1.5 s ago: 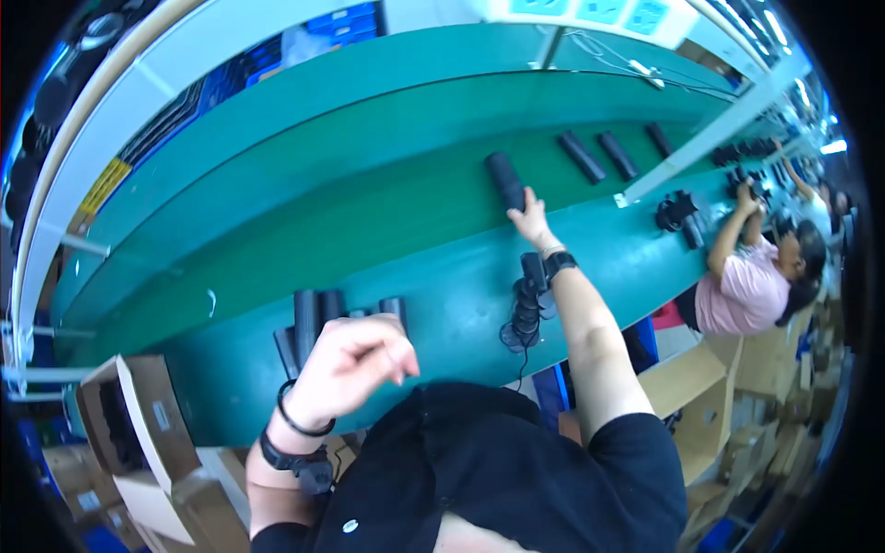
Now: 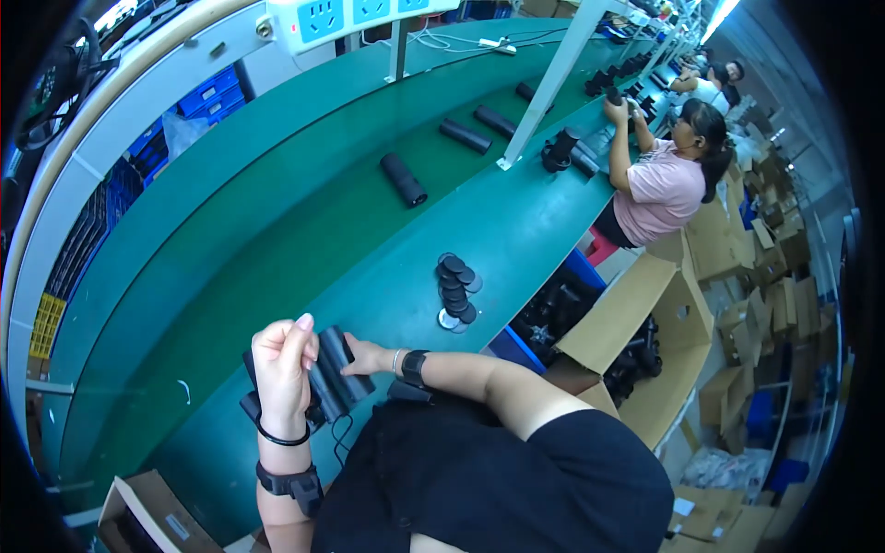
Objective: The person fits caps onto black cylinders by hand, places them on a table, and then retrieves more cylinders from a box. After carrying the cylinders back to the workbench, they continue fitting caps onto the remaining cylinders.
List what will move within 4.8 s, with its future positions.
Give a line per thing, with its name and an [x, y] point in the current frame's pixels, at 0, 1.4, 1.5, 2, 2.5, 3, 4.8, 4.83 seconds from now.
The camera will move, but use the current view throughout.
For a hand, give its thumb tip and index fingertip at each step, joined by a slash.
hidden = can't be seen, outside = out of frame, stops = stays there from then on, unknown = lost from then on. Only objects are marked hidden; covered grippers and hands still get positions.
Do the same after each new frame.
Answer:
black cylinder: [346, 364] [315, 361] [312, 354] [340, 323] [363, 208] [390, 186] stops
black cylinder: [270, 383] [270, 383] [270, 383] [270, 383] [275, 374] [335, 348] [345, 218] [345, 218]
black cylinder: [289, 371] [289, 371] [289, 371] [289, 371] [289, 371] [289, 371] [332, 357] [339, 360]
left hand: [305, 318]/[308, 357] [291, 354]/[303, 324] [288, 348]/[303, 323] [278, 332]/[275, 327] [280, 379]/[247, 353] [334, 363]/[305, 330] [329, 381]/[304, 342] [339, 383]/[312, 342]
right hand: [344, 372]/[349, 329] [379, 372]/[346, 333] [373, 376]/[346, 337] [364, 330]/[357, 306] [374, 232]/[372, 196] [352, 359]/[308, 325] [338, 376]/[306, 346] [336, 375]/[306, 345]

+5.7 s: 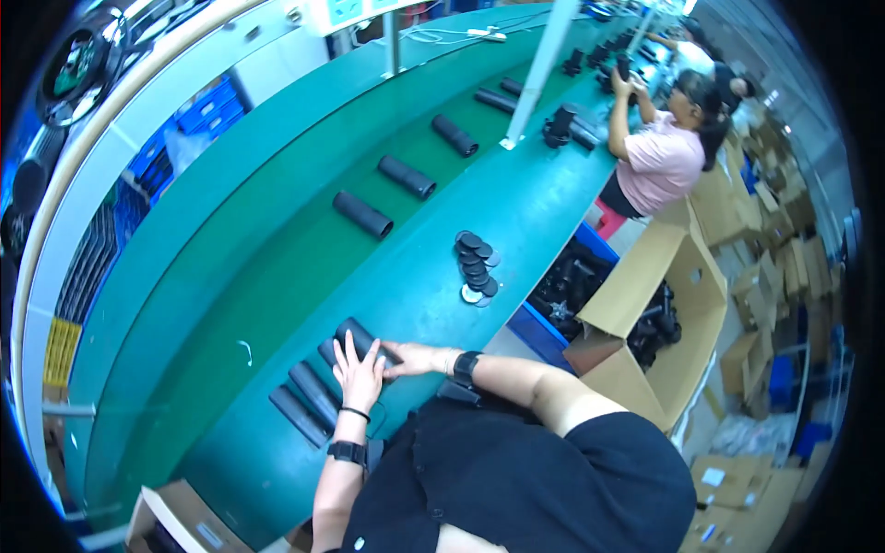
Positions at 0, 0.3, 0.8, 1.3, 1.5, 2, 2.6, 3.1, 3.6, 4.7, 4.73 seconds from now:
black cylinder with flanged base: hidden hidden hidden [606, 361] [606, 361] [581, 361] [666, 322] [597, 271] [561, 279] [266, 293] [266, 292]
left hand: [379, 364]/[373, 340] [367, 368]/[359, 351] [389, 365]/[379, 343] [480, 337]/[480, 316] [527, 330]/[530, 315] [562, 318]/[563, 307] [668, 336]/[685, 319] [618, 280]/[603, 255] [583, 284]/[567, 261] [277, 281]/[249, 276] [276, 282]/[248, 277]
right hand: [386, 375]/[384, 344] [434, 364]/[430, 351] [593, 358]/[588, 352] [672, 352]/[674, 350] [642, 334]/[641, 335] [585, 357]/[582, 357] [662, 331]/[658, 330] [589, 368]/[589, 366] [609, 370]/[608, 358] [351, 246]/[337, 211] [348, 245]/[332, 211]

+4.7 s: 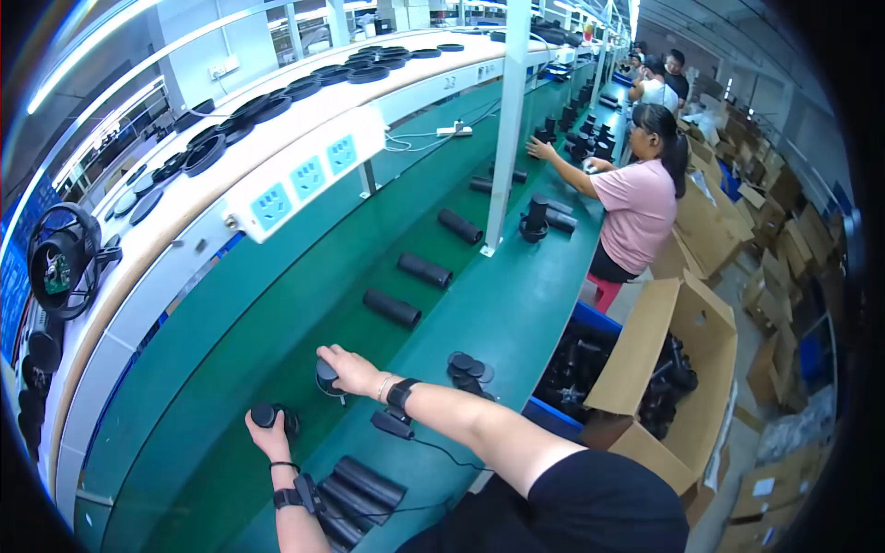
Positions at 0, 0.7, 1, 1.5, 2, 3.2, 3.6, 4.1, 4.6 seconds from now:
black cylinder with flanged base: [272, 419] [266, 429] [266, 431] [309, 396] stops
black cylinder with flanged base: [330, 375] [312, 374] [322, 360] stops
black cylinder with flanged base: hidden hidden hidden hidden hidden [690, 344] [666, 321] [628, 333] [562, 377]
left hand: [280, 413]/[254, 408] [270, 420]/[243, 418] [269, 441]/[244, 435] [469, 385]/[469, 384] [590, 378]/[588, 374] [668, 355]/[656, 344] [629, 333]/[615, 336] [597, 361]/[583, 353] [547, 374]/[530, 360]
right hand: [340, 382]/[321, 352] [319, 384]/[302, 345] [453, 420]/[449, 409] [707, 393]/[714, 386] [652, 380]/[652, 379] [687, 385]/[674, 374] [658, 351]/[662, 342] [658, 343]/[654, 347] [690, 322]/[695, 314]

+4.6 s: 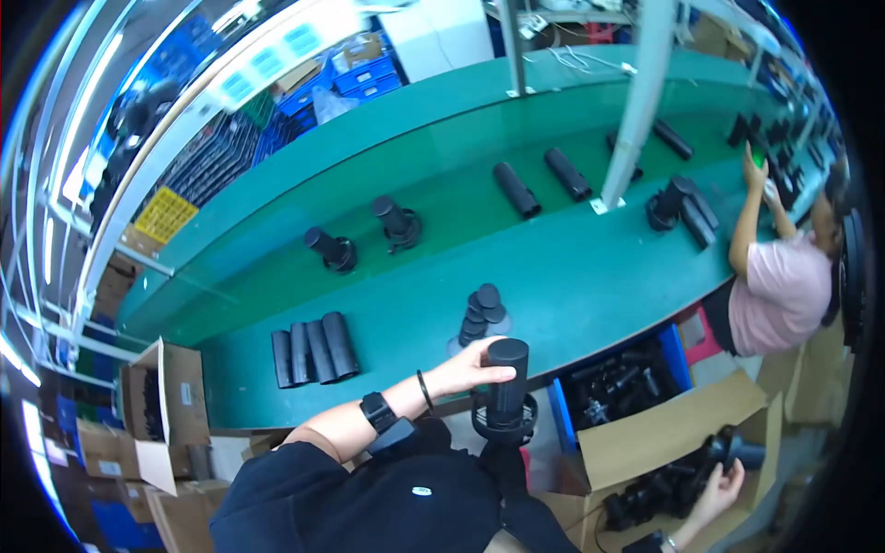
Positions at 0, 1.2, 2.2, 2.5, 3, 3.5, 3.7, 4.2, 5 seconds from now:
black cylinder: [283, 358] [283, 358] [269, 361] [220, 362] [202, 386] [181, 366] [188, 351] [205, 303] [184, 306]
black cylinder: [301, 353] [301, 353] [301, 353] [301, 353] [301, 353] [301, 353] [301, 353] [301, 353] [254, 347]
black cylinder with flanged base: [505, 391] [219, 295] stops
black cylinder with flanged base: [730, 453] [252, 266] stops
left hand: [514, 375]/[521, 347] [249, 283]/[240, 282] [293, 354]/[291, 339] [264, 377]/[255, 350] [238, 401]/[243, 375] [203, 368]/[224, 353] [237, 349]/[245, 344] [241, 310]/[225, 305] [273, 363]/[274, 336]
right hand: [721, 464]/[734, 460] [304, 282]/[301, 275] [345, 327]/[368, 306] [304, 345]/[300, 327] [279, 380]/[253, 354] [235, 385]/[243, 364] [243, 381]/[248, 355] [320, 386]/[325, 375] [265, 343]/[270, 337]

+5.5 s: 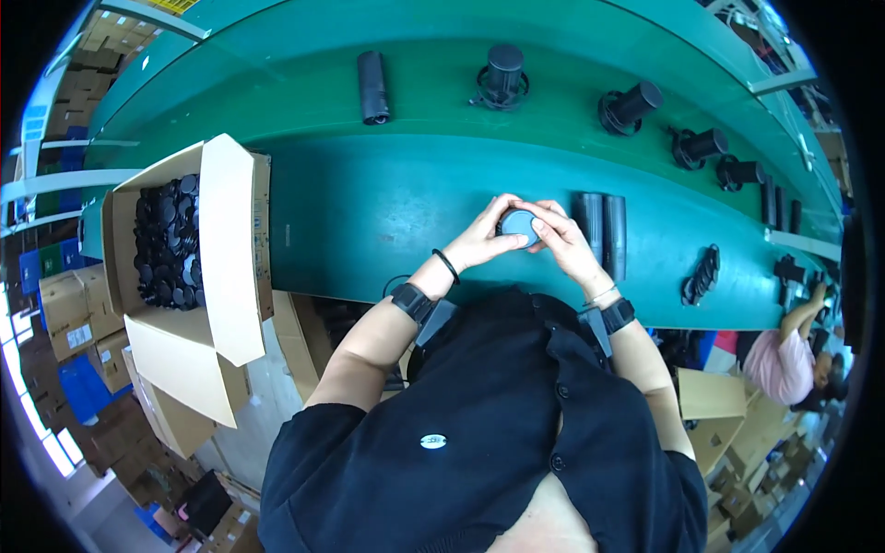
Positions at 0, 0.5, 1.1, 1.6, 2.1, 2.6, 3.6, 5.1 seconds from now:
black cylinder: [614, 238] [614, 238] [611, 242] [566, 211] [528, 221] [513, 217] [322, 89] [348, 93]
black cylinder: [517, 228] [377, 116] [347, 81] [350, 89] stops
black cylinder: [589, 231] [589, 231] [589, 231] [589, 231] [589, 231] [589, 231] [581, 238] [494, 191]
left hand: [526, 244]/[523, 204] [407, 124]/[385, 118] [349, 95]/[319, 91] [575, 242]/[573, 188] [534, 249]/[533, 198] [522, 237]/[519, 199] [333, 113]/[304, 98] [500, 204]/[500, 174]
right hand: [536, 222]/[520, 203] [597, 207]/[592, 190] [610, 249]/[622, 237] [561, 245]/[573, 200] [547, 212]/[534, 193] [532, 206]/[518, 199] [569, 254]/[598, 225] [519, 200]/[512, 181]

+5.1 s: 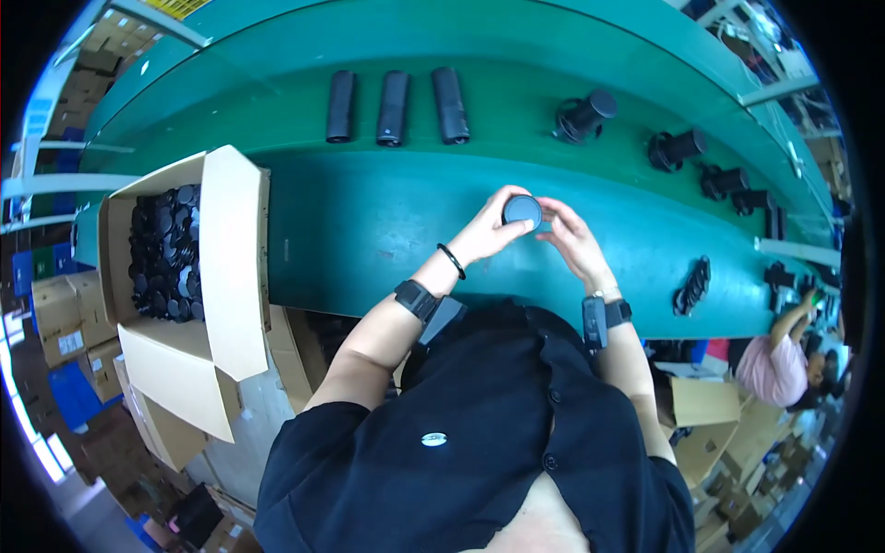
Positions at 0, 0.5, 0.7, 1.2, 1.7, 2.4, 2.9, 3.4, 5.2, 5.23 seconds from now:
black cylinder: [521, 214] [433, 145] [316, 105] [314, 106] [350, 103] [350, 103] [350, 103] [350, 103] hidden hidden
small pile of black round caps: [693, 286] [693, 286] [693, 286] [693, 286] [693, 286] [688, 275] [675, 279] [687, 296] hidden hidden
left hand: [528, 228]/[527, 197] [459, 167]/[437, 145] [356, 129]/[315, 119] [331, 129]/[305, 115] [411, 220]/[407, 211] [478, 318]/[477, 310] [478, 333]/[477, 325] [484, 383]/[482, 367] [196, 267]/[193, 290] [197, 268]/[194, 291]
right hand: [547, 224]/[537, 204] [494, 247]/[501, 170] [522, 244]/[517, 200] [547, 273]/[541, 252] [657, 281]/[670, 272] [684, 270]/[704, 257] [667, 322]/[706, 295] [680, 277]/[689, 243] [218, 250]/[199, 204] [218, 251]/[198, 205]

